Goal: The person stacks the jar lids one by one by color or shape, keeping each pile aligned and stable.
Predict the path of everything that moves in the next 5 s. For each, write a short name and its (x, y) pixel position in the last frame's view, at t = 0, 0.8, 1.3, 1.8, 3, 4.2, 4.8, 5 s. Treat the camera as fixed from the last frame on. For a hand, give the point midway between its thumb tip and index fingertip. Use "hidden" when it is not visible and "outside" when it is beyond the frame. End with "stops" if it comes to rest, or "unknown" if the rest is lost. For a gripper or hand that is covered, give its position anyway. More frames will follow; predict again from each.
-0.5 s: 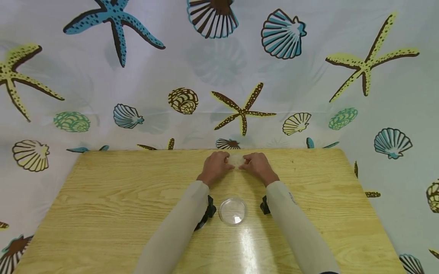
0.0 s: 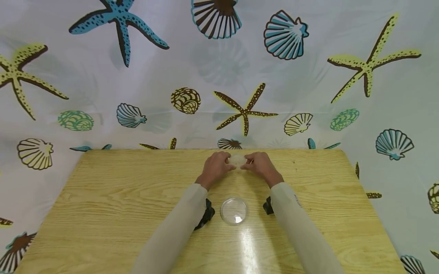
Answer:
small translucent white lid: (237, 161) (237, 161) (238, 166) (239, 170) (238, 180) (237, 191) (236, 198) (236, 200)
left hand: (221, 161) (220, 162) (220, 165) (221, 169) (219, 177) (219, 186) (218, 193) (218, 194)
right hand: (229, 159) (229, 160) (229, 164) (230, 168) (229, 177) (229, 187) (229, 193) (228, 194)

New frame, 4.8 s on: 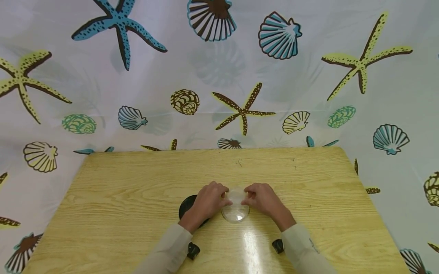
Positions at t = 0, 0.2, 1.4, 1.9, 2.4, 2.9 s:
small translucent white lid: (237, 197) (236, 199) (237, 204) (236, 207) stops
left hand: (219, 192) (218, 193) (219, 199) (218, 202) stops
right hand: (229, 191) (229, 193) (230, 199) (228, 202) stops

